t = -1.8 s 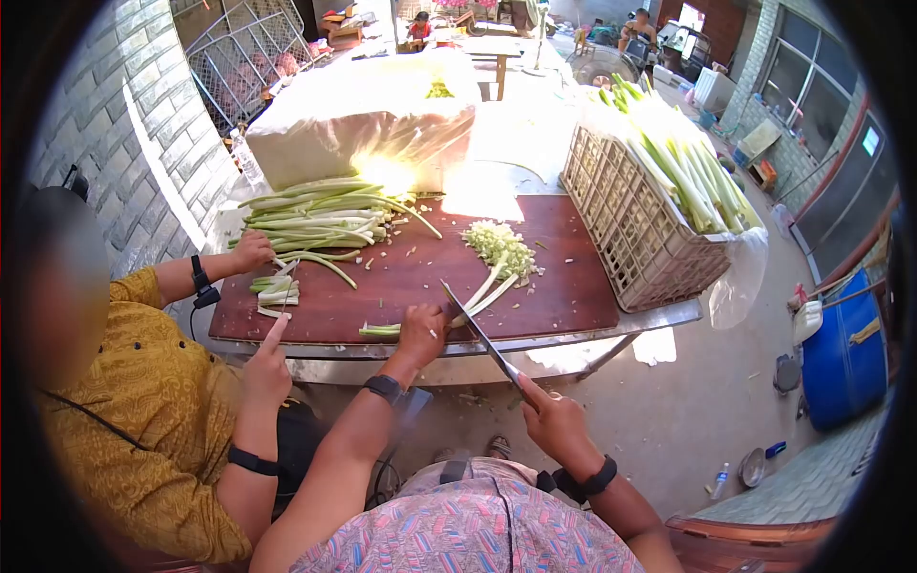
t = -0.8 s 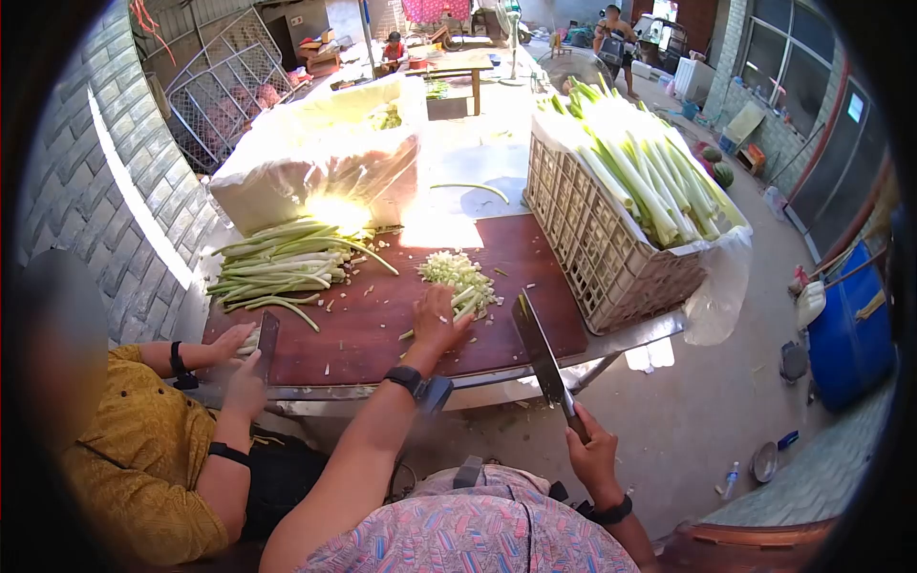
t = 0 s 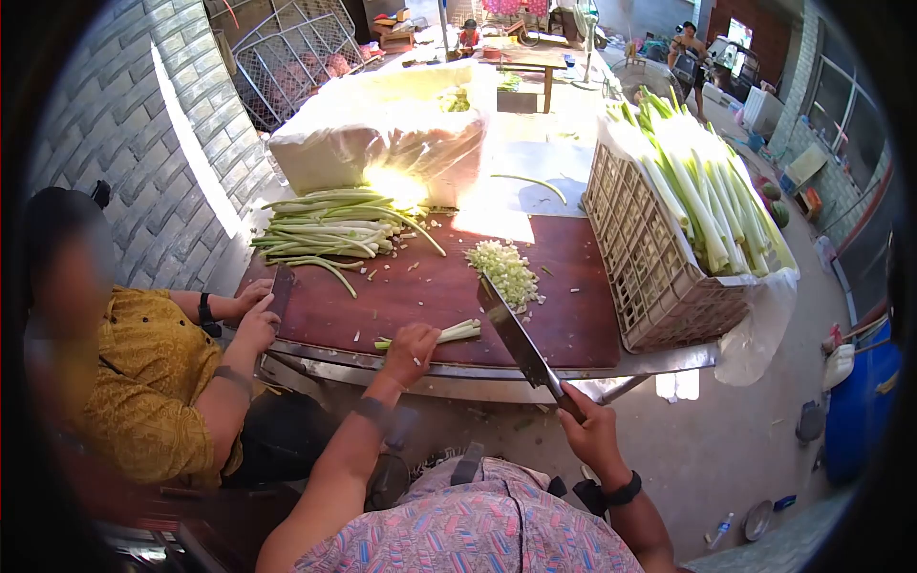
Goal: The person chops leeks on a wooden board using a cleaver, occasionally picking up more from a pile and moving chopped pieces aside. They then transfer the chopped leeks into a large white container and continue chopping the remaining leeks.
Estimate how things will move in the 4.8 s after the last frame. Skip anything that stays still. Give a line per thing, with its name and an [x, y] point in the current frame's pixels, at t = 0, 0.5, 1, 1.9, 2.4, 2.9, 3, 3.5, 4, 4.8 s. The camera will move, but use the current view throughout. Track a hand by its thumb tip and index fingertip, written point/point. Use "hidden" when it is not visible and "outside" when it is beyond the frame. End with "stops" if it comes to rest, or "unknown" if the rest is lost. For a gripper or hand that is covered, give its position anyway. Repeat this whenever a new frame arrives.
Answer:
steel cleaver: [516, 337] [495, 287] [496, 272] [453, 310] [439, 299] [505, 300] [514, 302] [486, 302] [503, 331] [478, 312]
bunch of leek stalks: [430, 337] [413, 332] [424, 320] [446, 312] [442, 309] [464, 292] [473, 296] [462, 305] stops
left hand: [433, 345]/[439, 333] [417, 342]/[421, 328] [431, 330]/[433, 316] [445, 321]/[442, 313] [436, 327]/[435, 324] [460, 275]/[457, 270] [477, 282]/[471, 273] [462, 313]/[460, 304] [453, 319]/[454, 306] [457, 324]/[457, 317]
right hand: [561, 413]/[566, 382] [531, 350]/[536, 322] [527, 338]/[533, 311] [505, 388]/[503, 357] [487, 373]/[483, 344] [537, 395]/[543, 362] [542, 392]/[551, 360] [523, 381]/[529, 352] [551, 415]/[557, 382] [525, 389]/[528, 360]

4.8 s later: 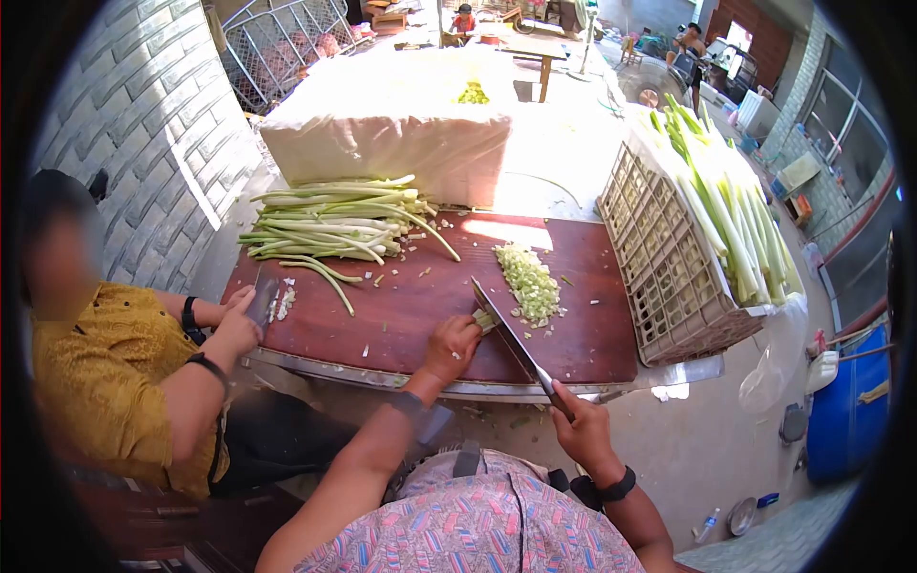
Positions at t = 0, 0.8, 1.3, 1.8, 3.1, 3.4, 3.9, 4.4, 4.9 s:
steel cleaver: [506, 331] [476, 311] [484, 317] [472, 295] [476, 303] [471, 315] [457, 309] [475, 309] [454, 310]
bunch of leek stalks: [481, 321] [475, 321] [477, 322] [474, 326] [470, 330] [470, 326] [461, 324] stops
right hand: [554, 411]/[558, 382] [531, 390]/[526, 361] [543, 399]/[541, 369] [518, 367]/[516, 337] [526, 373]/[524, 343] [536, 397]/[534, 370] [515, 380]/[509, 352] [535, 392]/[534, 362] [506, 381]/[501, 350]

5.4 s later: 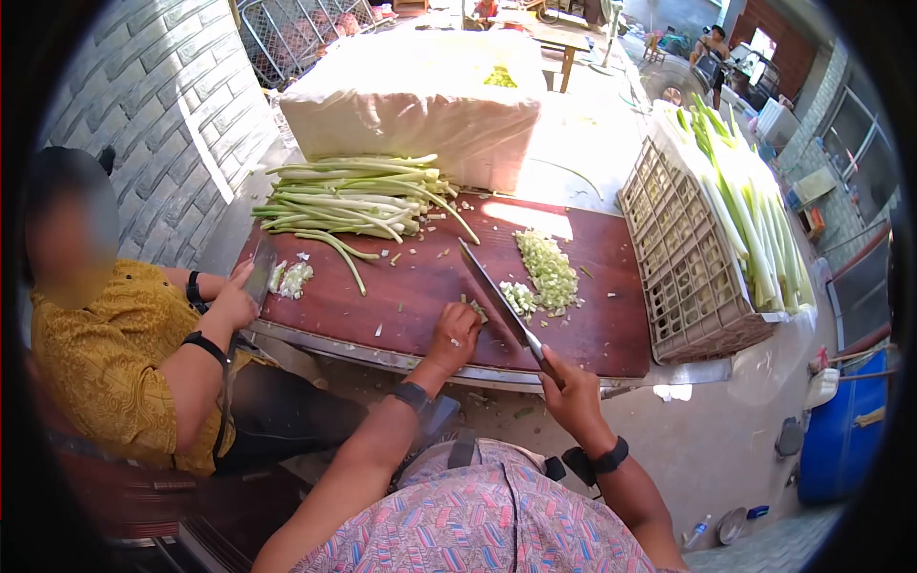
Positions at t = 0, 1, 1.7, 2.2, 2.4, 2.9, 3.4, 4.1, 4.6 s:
steel cleaver: [494, 297] [475, 294] [504, 327] [505, 319] [489, 315] [471, 299] [484, 315] [452, 295] [492, 312]
right hand: [542, 375]/[544, 346] [525, 366]/[527, 335] [554, 407]/[557, 376] [554, 407]/[558, 376] [549, 400]/[549, 368] [528, 376]/[525, 347] [542, 405]/[545, 372] [503, 370]/[500, 337] [538, 394]/[542, 363]

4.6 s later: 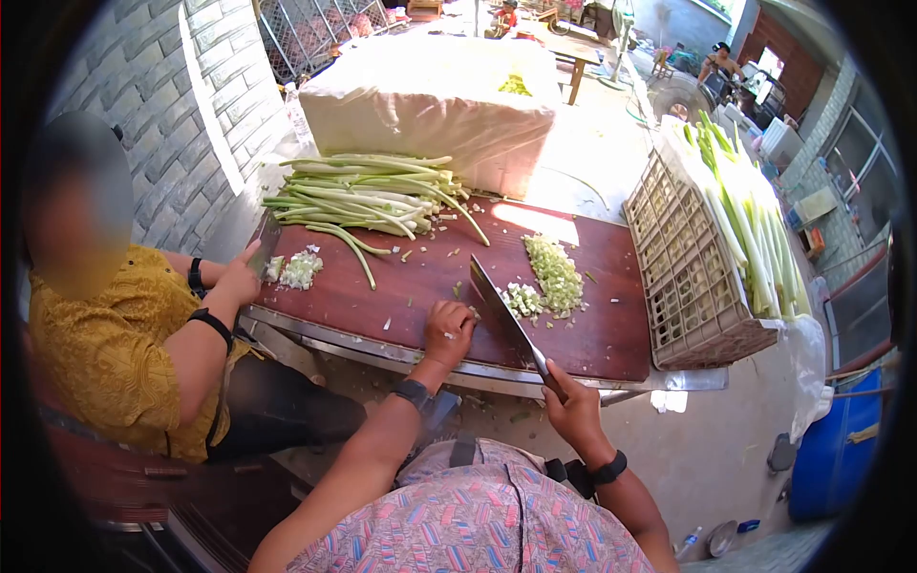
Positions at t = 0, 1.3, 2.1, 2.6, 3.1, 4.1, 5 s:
steel cleaver: [502, 309] [508, 297] [461, 307] [469, 304] [455, 296] [459, 289] [488, 299]
bunch of leek stalks: [471, 312] [467, 319] [457, 316] [463, 320] [458, 317] [456, 322] hidden
left hand: [471, 318]/[470, 319] [466, 326]/[466, 318] [455, 323]/[457, 323] [452, 325]/[455, 323] [451, 325]/[456, 324] [451, 323]/[453, 323] [392, 237]/[394, 222]
right hand: [543, 392]/[548, 361] [544, 374]/[549, 345] [516, 385]/[513, 353] [524, 386]/[524, 357] [507, 374]/[505, 344] [506, 359]/[508, 329] [532, 378]/[542, 348]

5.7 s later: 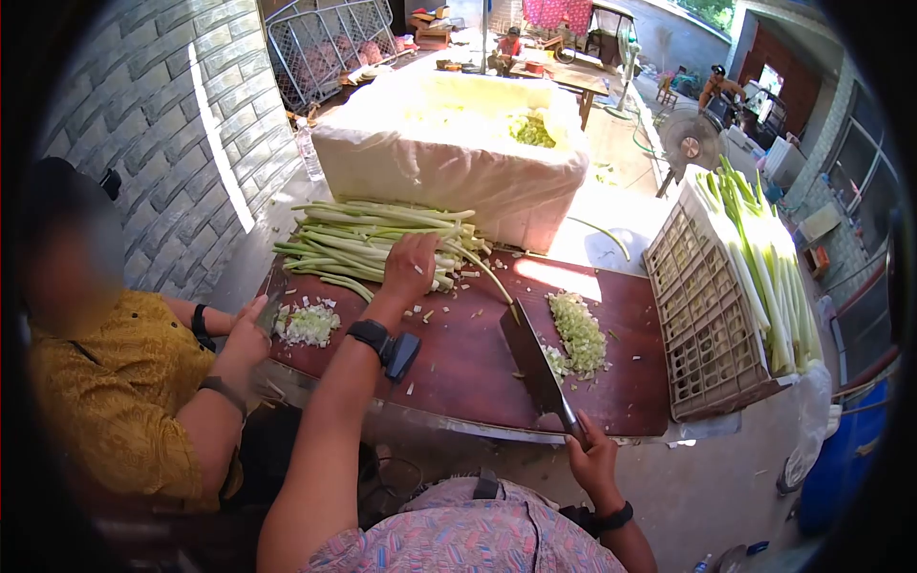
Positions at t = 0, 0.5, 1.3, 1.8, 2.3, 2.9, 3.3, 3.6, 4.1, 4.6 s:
steel cleaver: [530, 360] [525, 388] [557, 396] [558, 396] [558, 392] [574, 373] [582, 380] [580, 379] [585, 382] [523, 395]
bunch of leek stalks: [410, 255] [440, 340] [384, 328] [374, 308] [464, 319] [431, 319] [456, 360] [455, 366] [472, 375] [467, 377]
left hand: [430, 252]/[436, 238] [453, 345]/[468, 339] [401, 330]/[408, 322] [396, 315]/[404, 309] [489, 328]/[504, 322] [469, 323]/[479, 316] [519, 381]/[515, 349] [496, 379]/[499, 359] [521, 384]/[524, 365] [432, 377]/[439, 364]
right hand: [566, 440]/[580, 414] [571, 460]/[575, 436] [591, 467]/[595, 443] [590, 471]/[594, 448] [589, 469]/[597, 443] [601, 444]/[609, 421] [606, 460]/[619, 433] [605, 459]/[619, 432] [607, 465]/[619, 436] [572, 480]/[574, 450]

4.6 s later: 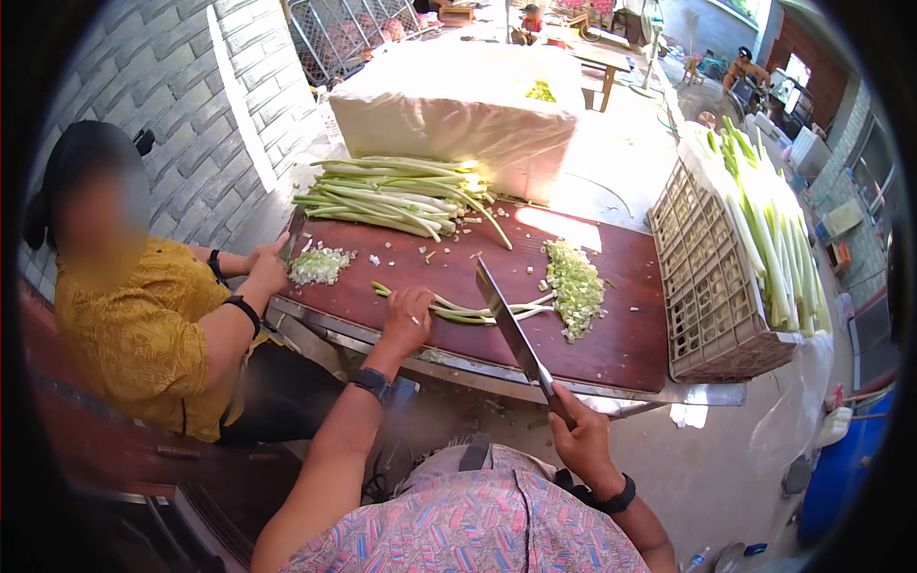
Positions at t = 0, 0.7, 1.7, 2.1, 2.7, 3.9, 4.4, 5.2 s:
steel cleaver: [507, 322] [446, 335] [577, 336] [546, 327] [507, 331] [585, 335] [543, 322] [539, 313]
bunch of leek stalks: [461, 312] [451, 313] [492, 299] [484, 311] [482, 312] [519, 292] [493, 314] [492, 313]
left hand: [428, 310]/[434, 297] [426, 315]/[425, 312] [512, 296]/[519, 278] [504, 327]/[508, 299] [487, 324]/[485, 316] [546, 297]/[541, 286] [511, 331]/[513, 320] [512, 330]/[514, 319]
right hand: [553, 418]/[556, 385] [482, 427]/[486, 394] [596, 437]/[608, 409] [579, 425]/[590, 394] [545, 427]/[550, 394] [596, 439]/[611, 410] [574, 419]/[582, 388] [568, 414]/[575, 381]

